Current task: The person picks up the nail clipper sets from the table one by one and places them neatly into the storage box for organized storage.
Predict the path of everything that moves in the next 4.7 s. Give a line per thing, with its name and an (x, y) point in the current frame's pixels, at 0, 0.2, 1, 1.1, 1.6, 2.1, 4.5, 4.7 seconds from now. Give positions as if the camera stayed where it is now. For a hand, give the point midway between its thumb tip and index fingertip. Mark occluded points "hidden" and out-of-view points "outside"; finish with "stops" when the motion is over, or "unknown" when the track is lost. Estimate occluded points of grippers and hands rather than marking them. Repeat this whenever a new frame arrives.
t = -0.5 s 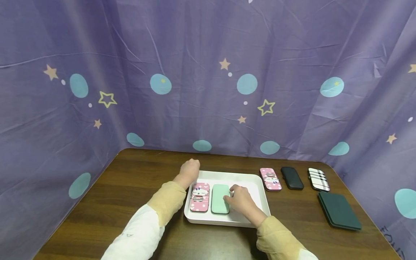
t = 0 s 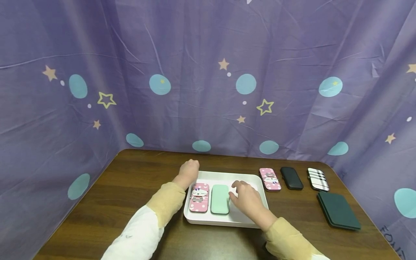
right hand: (227, 190) (230, 188) (259, 193) (265, 193) (292, 191) (310, 191) (335, 202) (335, 202)

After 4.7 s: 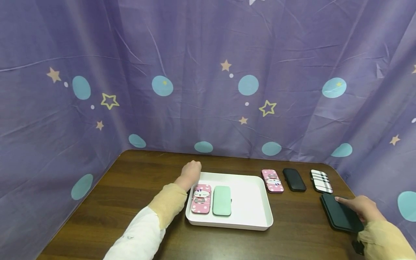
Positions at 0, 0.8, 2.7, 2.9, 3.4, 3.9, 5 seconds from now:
large dark green case: (341, 212) (338, 211) hidden (309, 188) (298, 185) (286, 183) (258, 193)

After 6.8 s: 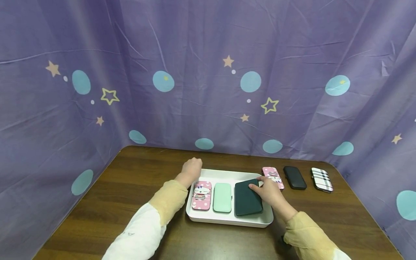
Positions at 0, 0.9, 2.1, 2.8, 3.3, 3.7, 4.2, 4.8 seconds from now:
right hand: (250, 183) (246, 190) (249, 191) (248, 181) (258, 174) (267, 172) (272, 170) (274, 170)

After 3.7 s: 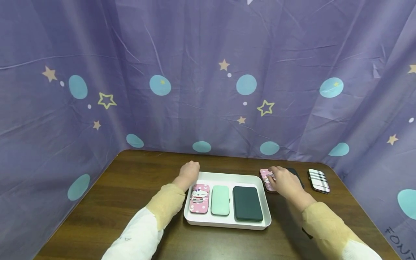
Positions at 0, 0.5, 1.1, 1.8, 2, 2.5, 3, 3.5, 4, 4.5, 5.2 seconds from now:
pink cartoon nail clipper case: (268, 180) (268, 180) (268, 180) (271, 180) (271, 180) (270, 179) (270, 179) (269, 178) (271, 179) (273, 174) (267, 167)
right hand: (264, 173) (269, 172) (271, 172) (270, 177) (269, 177) (269, 177) (268, 177) (268, 176) (269, 177) (271, 171) (264, 163)

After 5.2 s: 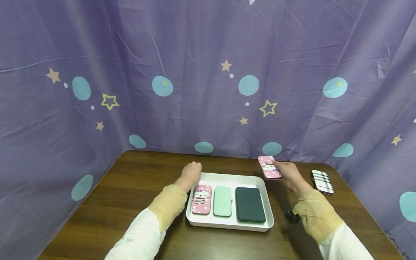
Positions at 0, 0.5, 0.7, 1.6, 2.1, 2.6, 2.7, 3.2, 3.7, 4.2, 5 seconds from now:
pink cartoon nail clipper case: (270, 168) (262, 164) (259, 165) (235, 174) (223, 183) (216, 191) (214, 193) (211, 195) (207, 196) (202, 196) (202, 196)
right hand: (266, 164) (261, 161) (259, 161) (235, 169) (223, 179) (216, 185) (214, 187) (211, 189) (208, 190) (203, 191) (203, 190)

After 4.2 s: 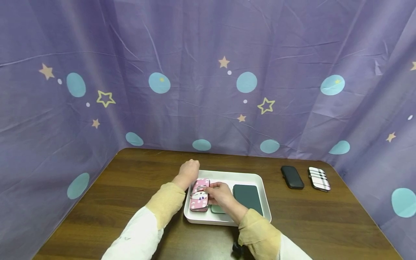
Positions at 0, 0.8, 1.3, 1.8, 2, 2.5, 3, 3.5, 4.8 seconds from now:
right hand: (201, 188) (201, 188) (201, 190) (199, 193) (200, 195) (202, 195) (212, 195) (224, 193) (267, 176)

